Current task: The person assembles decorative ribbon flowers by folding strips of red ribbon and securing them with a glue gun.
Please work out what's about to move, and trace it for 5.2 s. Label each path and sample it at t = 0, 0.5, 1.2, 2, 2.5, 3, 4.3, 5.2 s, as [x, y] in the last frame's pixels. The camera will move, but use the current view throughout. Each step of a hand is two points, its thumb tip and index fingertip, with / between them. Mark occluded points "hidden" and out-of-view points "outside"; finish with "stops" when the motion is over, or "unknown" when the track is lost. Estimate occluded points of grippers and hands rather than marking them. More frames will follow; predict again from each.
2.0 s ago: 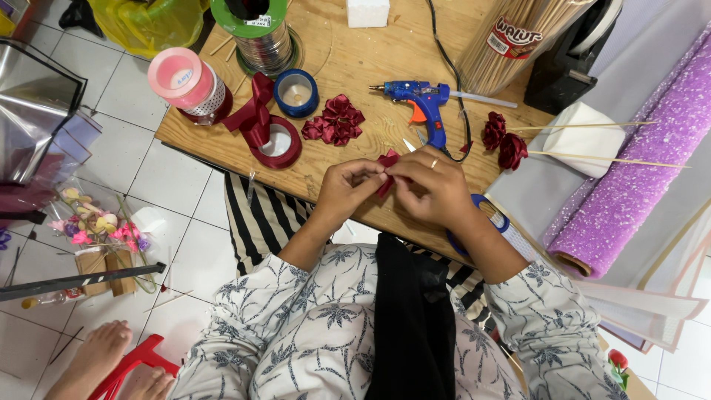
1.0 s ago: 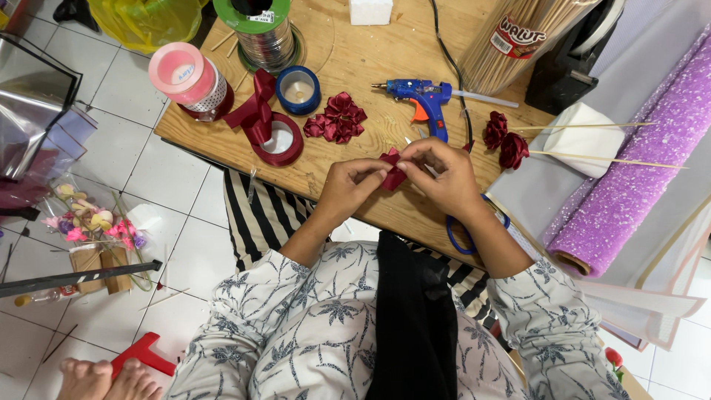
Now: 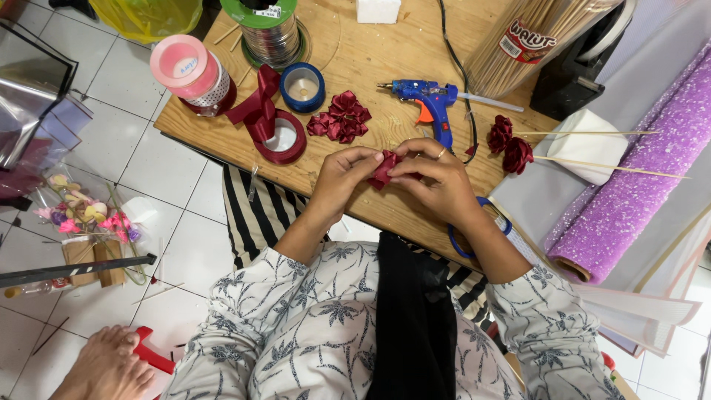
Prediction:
left hand: [381, 154]/[386, 153] [388, 162]/[393, 160] [394, 172]/[398, 166] [383, 159]/[388, 155] [381, 158]/[386, 154] [384, 160]/[389, 155] [386, 164]/[391, 161] [393, 173]/[392, 162]
right hand: [390, 178]/[389, 172] [396, 173]/[402, 173] [400, 175]/[408, 176] [397, 170]/[394, 166] [398, 168]/[391, 164] [393, 172]/[397, 169] [393, 173]/[401, 171] [402, 172]/[405, 165]

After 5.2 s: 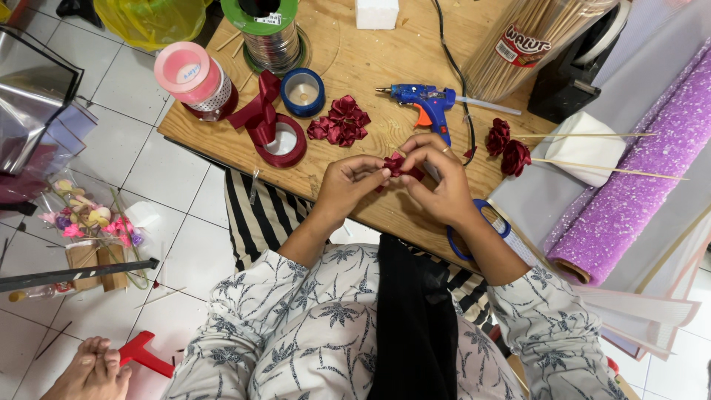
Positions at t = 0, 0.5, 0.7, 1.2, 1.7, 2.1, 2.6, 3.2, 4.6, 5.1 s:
blue hot glue gun: [428, 101] [428, 101] [428, 101] [428, 101] [428, 101] [428, 101] [428, 101] [428, 101] [455, 122] [440, 134]
red satin ribbon strip: [393, 166] [392, 163] [396, 162] [392, 162] [397, 163] [396, 166] [325, 121] hidden hidden hidden
red satin ribbon strip: hidden hidden hidden hidden hidden hidden [388, 166] [388, 166] [372, 146] [367, 146]
left hand: [393, 175]/[391, 165] [397, 186]/[397, 175] [401, 184]/[401, 170] [398, 184]/[397, 180] [402, 182]/[400, 172] [394, 175]/[386, 155] [319, 119]/[319, 116] [341, 128]/[341, 124] [362, 145]/[359, 131] [359, 147]/[347, 127]
right hand: [401, 175]/[404, 168] [396, 175]/[402, 157] [401, 170]/[409, 151] [395, 175]/[404, 147] [401, 166]/[414, 151] [404, 160]/[417, 144] [468, 128]/[462, 144] [473, 115]/[458, 116] [445, 139]/[459, 130] [432, 150]/[448, 134]

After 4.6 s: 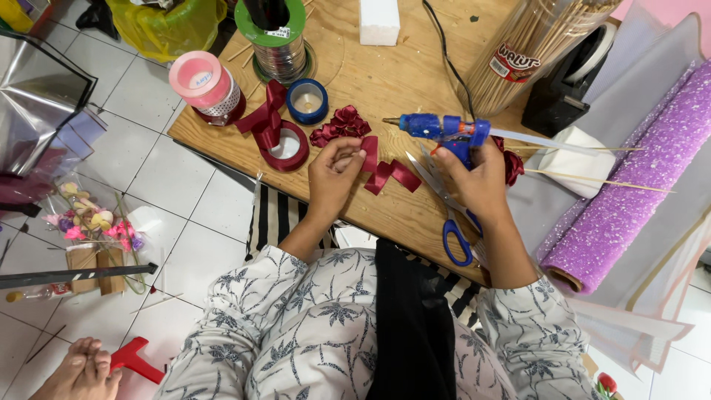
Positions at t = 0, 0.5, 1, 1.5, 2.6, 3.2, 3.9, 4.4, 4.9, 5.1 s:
blue hot glue gun: [450, 132] [435, 143] [431, 143] [427, 148] [426, 151] [422, 153] [420, 156] [415, 158] [428, 120] [425, 106]
red satin ribbon strip: [370, 152] [366, 152] [366, 154] [367, 157] [351, 142] [351, 142] [357, 142] stops
left hand: [361, 151]/[358, 138] [358, 153]/[347, 134] [357, 154]/[346, 133] [359, 156]/[347, 132] [349, 148]/[324, 127] [349, 147]/[325, 126] [353, 145]/[325, 126] [350, 145]/[320, 124] [353, 147]/[326, 124] [355, 148]/[329, 125]
right hand: [440, 147]/[453, 140] [427, 158]/[443, 143] [427, 160]/[442, 146] [419, 164]/[435, 149] [424, 165]/[435, 152] [417, 169]/[431, 154] [414, 169]/[425, 157] [410, 174]/[423, 157] [425, 146]/[431, 143] [426, 155]/[457, 110]

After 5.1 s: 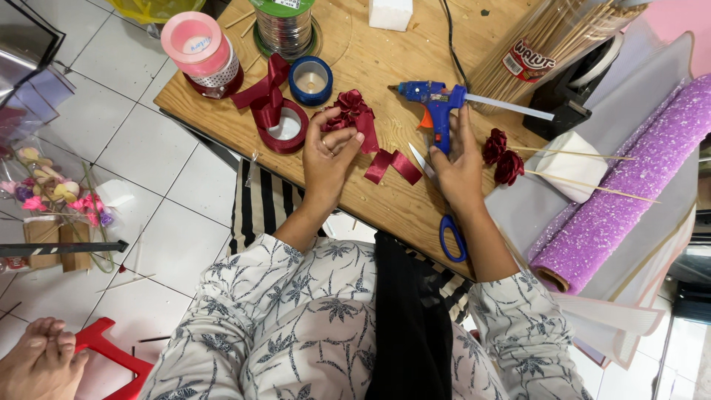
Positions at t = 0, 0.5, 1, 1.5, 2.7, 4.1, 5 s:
red satin ribbon strip: [367, 131] [390, 152] [397, 162] stops
left hand: [362, 136]/[336, 109] [385, 155]/[363, 114] [393, 162]/[376, 119] [391, 162]/[375, 119] [398, 174]/[393, 125] [391, 166]/[383, 122] [388, 163]/[376, 119]
right hand: [431, 149]/[467, 106] [409, 158]/[407, 143] [404, 162]/[410, 153] [407, 158]/[399, 156] [407, 165]/[409, 156] [414, 165]/[407, 160] [411, 168]/[405, 166]

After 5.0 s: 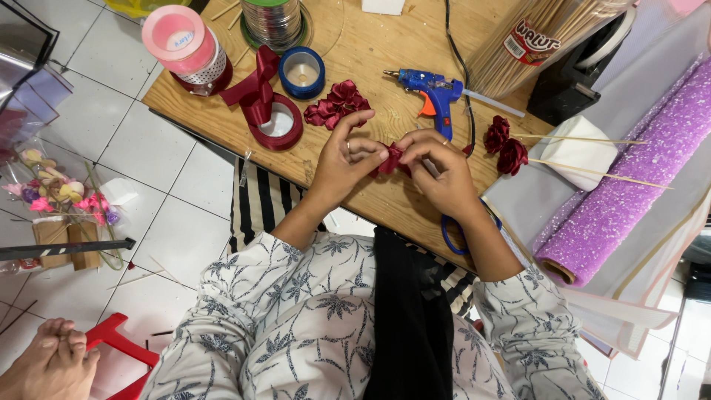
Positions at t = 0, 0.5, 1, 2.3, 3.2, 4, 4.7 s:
red satin ribbon strip: [391, 158] [388, 156] [394, 156] [393, 157] [398, 157] [396, 156] [389, 142]
left hand: [384, 156]/[370, 110] [383, 154]/[367, 107] [389, 162]/[375, 112] [386, 161]/[371, 109] [390, 168]/[374, 111] [394, 174]/[383, 115] [389, 152]/[382, 138]
right hand: [408, 160]/[401, 159] [394, 164]/[397, 159] [393, 168]/[400, 166] [391, 167]/[394, 165] [399, 169]/[414, 158] [402, 157]/[412, 142] [423, 138]/[432, 139]

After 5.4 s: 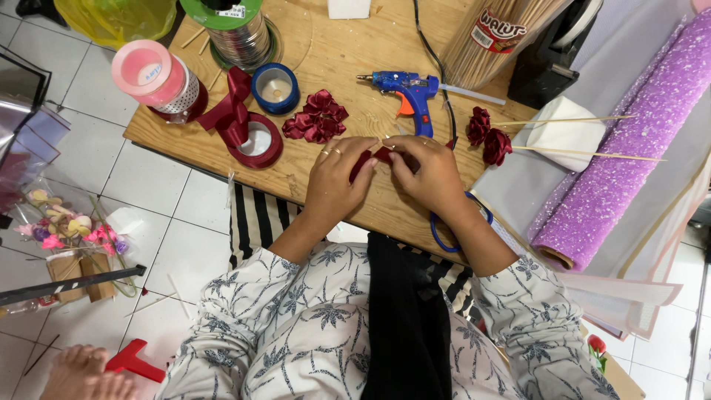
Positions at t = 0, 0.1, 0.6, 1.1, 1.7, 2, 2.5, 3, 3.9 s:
blue hot glue gun: [411, 89] [411, 89] [411, 89] [411, 89] [412, 87] [411, 88] [410, 81] [438, 96] [447, 157]
red satin ribbon strip: [374, 158] [383, 154] [374, 156] [353, 168] [363, 165] [357, 164] [350, 150] [349, 154] [358, 151]
left hand: [376, 159]/[379, 141] [383, 162]/[378, 133] [375, 157]/[358, 128] [371, 159]/[378, 152] [375, 162]/[377, 152] [375, 163]/[379, 157] [369, 161]/[375, 152] [371, 162]/[372, 153] [368, 156]/[362, 142]
right hand: [393, 154]/[384, 143] [398, 151]/[391, 130] [391, 153]/[398, 130] [447, 116]/[438, 124] [422, 107]/[439, 126] [410, 122]/[426, 106] [412, 118]/[445, 88] [417, 127]/[447, 92] [440, 171]/[460, 147]

